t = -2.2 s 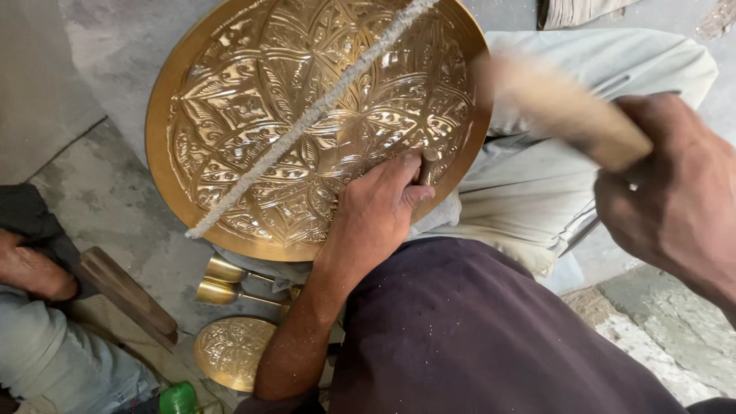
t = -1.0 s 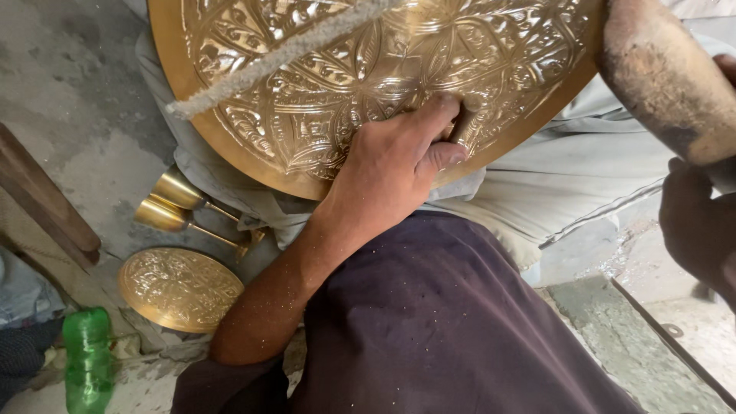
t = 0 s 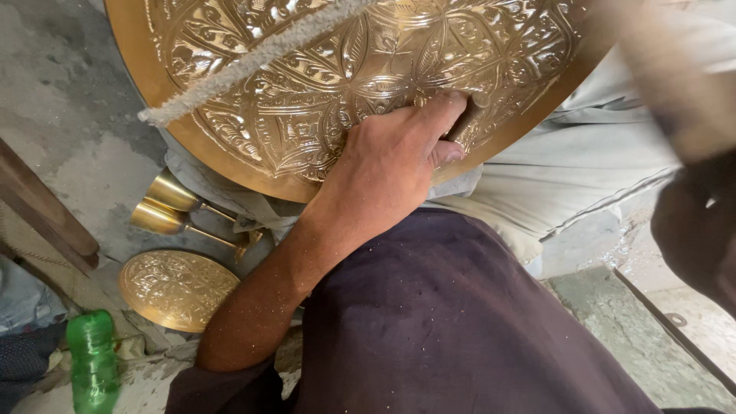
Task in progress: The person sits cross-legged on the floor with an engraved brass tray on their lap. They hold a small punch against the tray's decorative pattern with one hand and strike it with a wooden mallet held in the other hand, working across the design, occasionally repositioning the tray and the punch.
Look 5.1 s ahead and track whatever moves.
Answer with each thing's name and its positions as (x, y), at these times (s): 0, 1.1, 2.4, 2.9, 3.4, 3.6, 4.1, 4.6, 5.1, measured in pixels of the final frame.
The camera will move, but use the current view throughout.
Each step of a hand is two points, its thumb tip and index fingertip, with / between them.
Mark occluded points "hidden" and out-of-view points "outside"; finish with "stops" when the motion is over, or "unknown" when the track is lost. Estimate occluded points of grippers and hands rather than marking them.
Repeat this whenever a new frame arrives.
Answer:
light wooden mallet stick: (690, 103) (728, 115) (658, 152) (677, 132) (704, 111) (724, 106) (649, 136) (664, 144) (675, 145)
small metal punch: (461, 116) (457, 135) (480, 140) (488, 127) (489, 127) (488, 124) (497, 122) (505, 123) (521, 124)
left hand: (454, 141)/(458, 112) (471, 163)/(469, 107) (492, 160)/(469, 148) (497, 154)/(482, 132) (494, 156)/(483, 122) (491, 156)/(482, 123) (501, 150)/(495, 119) (509, 152)/(502, 118) (517, 155)/(524, 108)
right hand: (701, 131)/(669, 111) (684, 174)/(704, 140) (733, 180)/(730, 114) outside (724, 163)/outside (727, 163)/outside outside (721, 177)/outside (726, 184)/outside

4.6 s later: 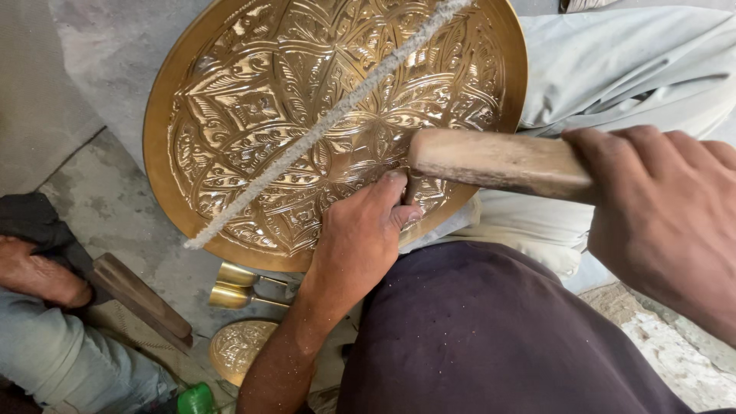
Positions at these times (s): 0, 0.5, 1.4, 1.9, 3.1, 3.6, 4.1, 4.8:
light wooden mallet stick: (546, 167) (561, 164) (554, 178) (603, 136) (569, 148) (526, 199) (594, 169) (545, 215)
small metal punch: (409, 187) (418, 187) (421, 188) (396, 190) (407, 194) (411, 202) (425, 201) (429, 214)
left hand: (420, 207)/(406, 185) (424, 208)/(415, 177) (422, 207)/(418, 183) (409, 216)/(393, 179) (404, 215)/(398, 185) (406, 222)/(401, 194) (406, 221)/(418, 189) (403, 227)/(426, 197)
right hand: (597, 183)/(594, 136) (611, 186)/(610, 127) (605, 195)/(588, 151) (618, 183)/(622, 123) (578, 203)/(590, 146) (593, 208)/(568, 171) (587, 207)/(603, 156) (587, 233)/(590, 181)

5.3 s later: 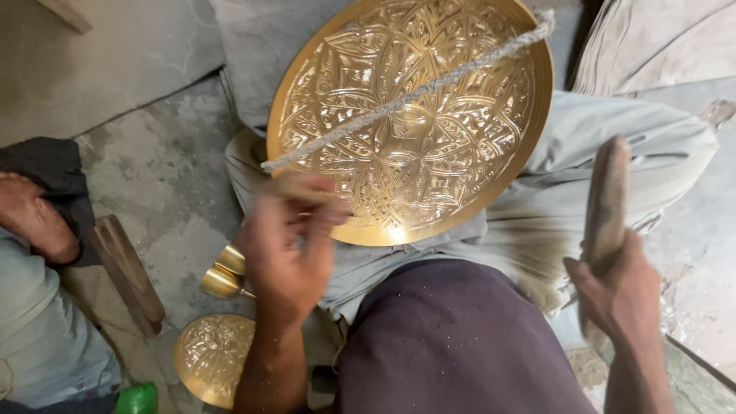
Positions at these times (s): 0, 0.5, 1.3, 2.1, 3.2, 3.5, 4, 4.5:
light wooden mallet stick: (604, 230) (469, 389) (469, 389) (552, 344) (535, 233) (538, 229) (529, 220) (564, 199)
small metal punch: (305, 193) (251, 211) (261, 249) (450, 181) (433, 182) (434, 184) stops
left hand: (338, 202)/(319, 185) (275, 203)/(258, 184) (285, 250)/(281, 239) (464, 201)/(445, 188) (447, 200)/(432, 179) (450, 203)/(434, 186) stops
right hand: (570, 260)/(606, 235) (505, 202)/(503, 198) (543, 175)/(536, 161) (592, 368)/(593, 355) (624, 205)/(618, 166) (639, 198)/(633, 168) (636, 196)/(632, 154) (635, 208)/(620, 174)

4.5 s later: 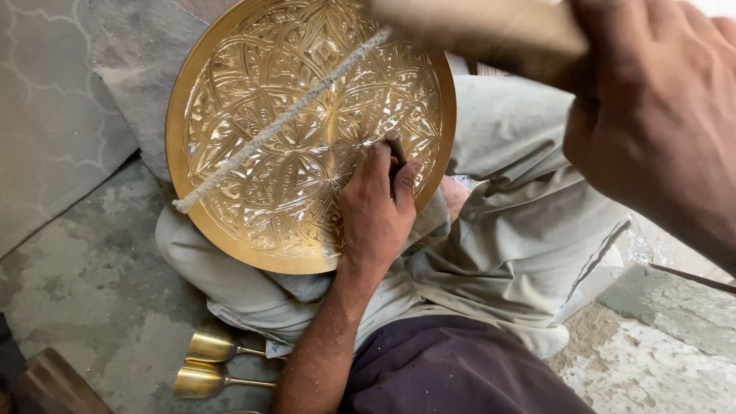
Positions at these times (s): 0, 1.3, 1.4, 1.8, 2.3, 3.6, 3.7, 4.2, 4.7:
light wooden mallet stick: (529, 40) (689, 27) (641, 66) (633, 111) (585, 127) (578, 111) (570, 108) (538, 152) (525, 156)
small metal punch: (397, 151) (469, 126) (465, 136) (410, 149) (371, 175) (412, 144) (424, 150) (452, 167) (438, 166)
left hand: (419, 161)/(397, 151) (463, 142)/(477, 114) (455, 142)/(478, 116) (434, 157)/(425, 130) (389, 179)/(373, 158) (426, 154)/(413, 128) (428, 167)/(422, 131) (421, 169)/(451, 153) (423, 184)/(432, 153)
right hand: (589, 78)/(564, 48) (614, 136)/(639, 94) (630, 123)/(625, 94) (602, 162)/(612, 130) (555, 177)/(576, 155) (569, 158)/(582, 139) (570, 156)/(580, 138) (560, 181)/(568, 159) (544, 188)/(554, 162)

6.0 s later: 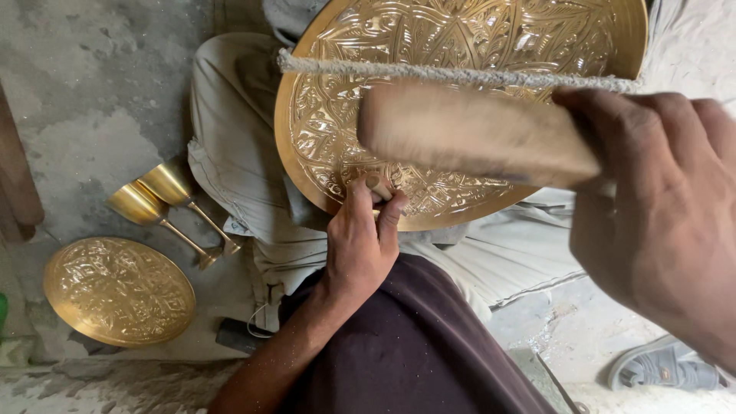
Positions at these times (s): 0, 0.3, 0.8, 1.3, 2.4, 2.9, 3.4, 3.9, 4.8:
light wooden mallet stick: (523, 140) (473, 152) (466, 159) (457, 174) (431, 219) (408, 228) (405, 217) (413, 239) (401, 232)
small metal punch: (381, 190) (372, 200) (366, 210) (359, 221) (341, 237) (333, 248) (330, 236) (324, 250) (314, 247)
left hand: (404, 199)/(386, 188) (395, 210)/(378, 204) (387, 221)/(370, 207) (381, 232)/(360, 215) (362, 240)/(345, 231) (354, 245)/(333, 226) (348, 248)/(334, 239) (343, 250)/(327, 234) (334, 254)/(318, 238)
right hand: (590, 156)/(590, 92) (573, 168)/(521, 95) (558, 190)/(510, 120) (537, 202)/(487, 146) (494, 229)/(456, 189) (469, 233)/(445, 175) (470, 243)/(459, 190) (474, 256)/(441, 207) (455, 241)/(426, 203)

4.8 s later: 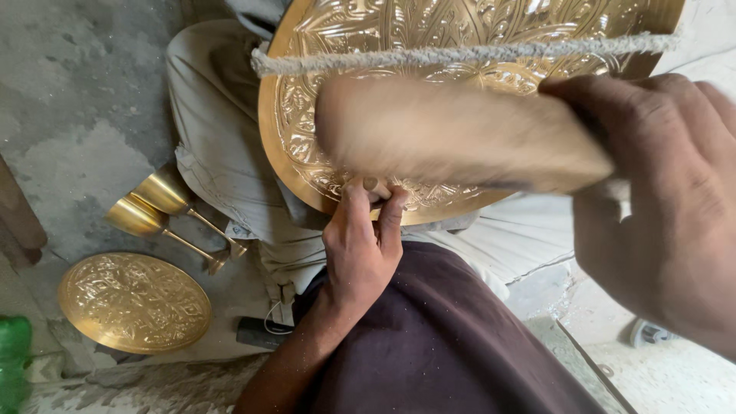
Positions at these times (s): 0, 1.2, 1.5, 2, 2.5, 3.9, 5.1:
light wooden mallet stick: (512, 140) (529, 173) (635, 181) (623, 182) (577, 199) (587, 194) (586, 201)
small metal punch: (376, 190) (362, 206) (454, 175) (468, 175) (469, 177) (479, 171) (479, 174)
left hand: (402, 194)/(380, 178) (392, 201)/(372, 174) (460, 193)/(462, 156) (456, 189)/(472, 164) (465, 198)/(475, 166) (475, 193)/(484, 160) (459, 184)/(490, 157)
right hand: (594, 138)/(559, 86) (603, 168)/(589, 123) (659, 212)/(665, 161) (616, 227)/(662, 181) (612, 221)/(627, 188) (610, 223)/(627, 187) (594, 228)/(601, 202)

